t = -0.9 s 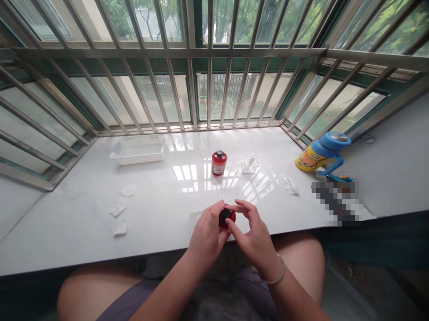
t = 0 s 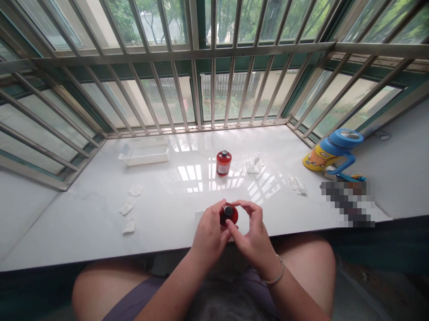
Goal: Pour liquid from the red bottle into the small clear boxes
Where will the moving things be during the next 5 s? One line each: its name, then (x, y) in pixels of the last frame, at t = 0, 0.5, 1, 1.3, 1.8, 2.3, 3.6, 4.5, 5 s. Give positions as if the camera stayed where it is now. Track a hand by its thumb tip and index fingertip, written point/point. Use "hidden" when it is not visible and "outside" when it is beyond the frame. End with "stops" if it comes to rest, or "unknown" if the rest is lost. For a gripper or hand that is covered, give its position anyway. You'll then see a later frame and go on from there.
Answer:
red bottle: (229, 216) (229, 215) (229, 214) (227, 210) (227, 182) stops
black bottle cap: (229, 211) (229, 211) (228, 211) (229, 206) (230, 173) stops
small clear box: (198, 218) (198, 218) (198, 218) (198, 218) (198, 218) (209, 227) (212, 228) (215, 225) (215, 224)
white pump top: (300, 189) (300, 189) (300, 189) (300, 189) (300, 189) hidden (210, 222) (214, 221) (214, 219)
left hand: (229, 225)/(225, 202) (229, 222)/(225, 202) (225, 220)/(225, 202) (229, 225)/(220, 201) (213, 228)/(203, 205) (220, 229)/(213, 207) stops
right hand: (232, 221)/(240, 206) (228, 215)/(234, 207) (225, 212)/(234, 208) (227, 208)/(235, 206) (229, 176)/(236, 165) (291, 185)/(300, 181) (218, 225)/(210, 211) (218, 232)/(222, 213) (221, 231)/(226, 213)

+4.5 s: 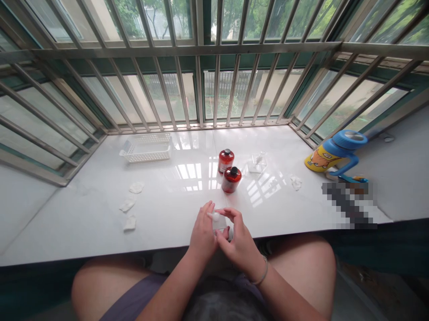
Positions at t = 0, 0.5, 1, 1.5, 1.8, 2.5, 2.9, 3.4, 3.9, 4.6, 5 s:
red bottle: (226, 160) (226, 160) (226, 160) (226, 160) (226, 160) (226, 160) (226, 160) (220, 164) (195, 171) (196, 167) (196, 167)
small clear box: (220, 224) (219, 223) (220, 223) (218, 224) (218, 224) (263, 187) (264, 184) stops
white pump top: (219, 219) (218, 218) (217, 215) (218, 217) (218, 217) (266, 181) (269, 177) stops
left hand: (222, 225)/(216, 205) (222, 225)/(215, 205) (222, 225)/(215, 205) (218, 224)/(215, 205) (218, 223)/(213, 204) (198, 258)/(203, 251) (185, 280)/(193, 278) (185, 281)/(194, 278) (186, 269)/(194, 266) (193, 208)/(197, 205) (238, 194)/(233, 184)
right hand: (221, 231)/(224, 211) (223, 230)/(228, 211) (227, 228)/(229, 214) (219, 221)/(219, 216) (218, 220)/(220, 221) (268, 184)/(274, 186) (268, 168)/(272, 165) (210, 157)/(211, 149) (201, 169)/(196, 174) (240, 146)/(241, 143) (247, 155)/(251, 149)

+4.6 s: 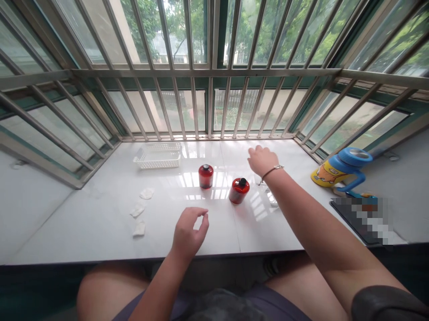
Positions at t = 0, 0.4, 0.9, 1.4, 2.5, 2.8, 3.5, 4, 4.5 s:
red bottle: (239, 191) (246, 189) (239, 172) stops
red bottle: (206, 177) (206, 177) (206, 177) (208, 175) (174, 208) (178, 202) stops
black bottle cap: (243, 182) (251, 180) (243, 163) stops
black bottle cap: (206, 167) (206, 167) (206, 167) (207, 167) (169, 202) (174, 195) stops
small clear box: (273, 198) (273, 198) (273, 198) hidden (279, 196) (274, 186) (270, 183) stops
small clear box: (265, 175) (265, 174) (223, 190) (221, 206) (221, 206) (221, 206) (223, 206) (216, 216) (215, 218)
white pump top: (282, 190) (282, 190) hidden hidden (281, 190) (277, 181) (274, 177) stops
white pump top: hidden hidden (223, 180) (221, 200) (221, 200) (221, 200) (223, 201) (216, 211) (216, 212)
left hand: (204, 216)/(208, 214) (246, 205)/(240, 195) (261, 229)/(257, 230) (216, 174)/(211, 163) (181, 206)/(173, 195) (185, 200)/(176, 188) (230, 211)/(228, 196) (219, 224)/(217, 206) (219, 225)/(216, 204)
right hand: (249, 158)/(249, 155) (255, 166)/(258, 161) (223, 177)/(223, 177) (241, 179)/(241, 170) (280, 201)/(287, 189) (277, 190)/(281, 180) (225, 209)/(229, 196) (214, 215)/(221, 204) (212, 215)/(222, 210)

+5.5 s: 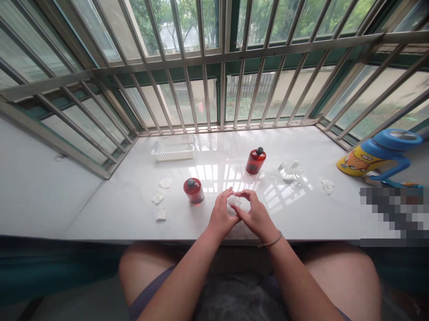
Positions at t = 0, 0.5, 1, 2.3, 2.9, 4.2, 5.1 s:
red bottle: (194, 191) (194, 191) (194, 191) (194, 191) (194, 191) (200, 195) (224, 203)
black bottle cap: (190, 183) (190, 183) (190, 183) (190, 183) (190, 183) (196, 188) (223, 198)
small clear box: (233, 206) (234, 205) (232, 204) (233, 206) (232, 209) (239, 200) (258, 194)
white pump top: (234, 200) (234, 200) (234, 197) (282, 189) (337, 191) (347, 195) (347, 195)
left hand: (240, 213)/(234, 192) (243, 215)/(233, 194) (235, 210)/(227, 190) (244, 216)/(230, 190) (234, 219)/(228, 200) (208, 192)/(202, 183) (230, 204)/(220, 186)
right hand: (235, 205)/(239, 194) (250, 205)/(248, 191) (229, 204)/(236, 189) (274, 195)/(289, 179) (331, 186)/(340, 190) (234, 207)/(237, 189) (221, 200)/(223, 196)

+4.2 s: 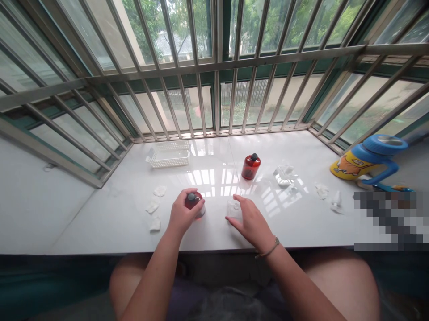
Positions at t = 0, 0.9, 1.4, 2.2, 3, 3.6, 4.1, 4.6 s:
red bottle: (195, 204) (220, 212) stops
black bottle cap: (191, 197) (218, 207) (218, 208) (218, 208) (218, 207) (219, 207) (277, 198) hidden
small clear box: (234, 210) (252, 205) stops
left hand: (203, 201)/(197, 192) (225, 213)/(216, 194) (228, 218)/(220, 197) (227, 216)/(220, 197) (226, 215)/(218, 196) (228, 216)/(218, 196) (228, 216)/(220, 198) (228, 216)/(221, 199)
right hand: (229, 216)/(232, 197) (215, 210)/(218, 205) (218, 211)/(221, 208) (219, 213)/(221, 197) (219, 212)/(218, 198) (222, 210)/(221, 202) (278, 195)/(278, 198) (276, 198)/(278, 191)

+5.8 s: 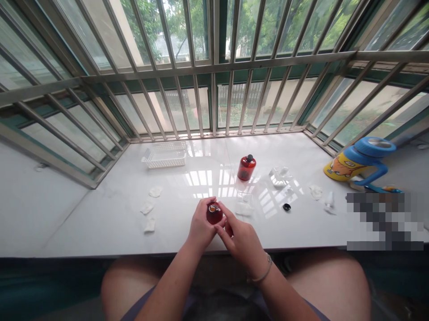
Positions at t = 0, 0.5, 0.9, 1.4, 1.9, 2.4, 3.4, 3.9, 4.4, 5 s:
red bottle: (214, 213) (214, 213) (217, 209) (217, 208) (214, 214) (215, 214) (214, 218) (232, 244) (254, 231) (266, 227)
small clear box: (244, 206) (244, 206) (244, 206) (244, 206) (244, 206) (244, 206) (244, 206) (244, 206) (244, 206) (235, 212)
left hand: (222, 217)/(215, 200) (223, 216)/(217, 202) (223, 213)/(219, 200) (223, 212)/(219, 198) (221, 217)/(217, 203) (222, 216)/(217, 202) (223, 219)/(217, 205) (246, 254)/(239, 226) (233, 216)/(228, 199) (234, 226)/(229, 204)
right hand: (219, 227)/(219, 204) (222, 225)/(225, 205) (222, 224)/(223, 206) (221, 224)/(223, 204) (218, 230)/(217, 208) (229, 224)/(228, 210) (239, 232)/(238, 215) (225, 258)/(223, 221) (239, 240)/(257, 217) (258, 235)/(270, 215)

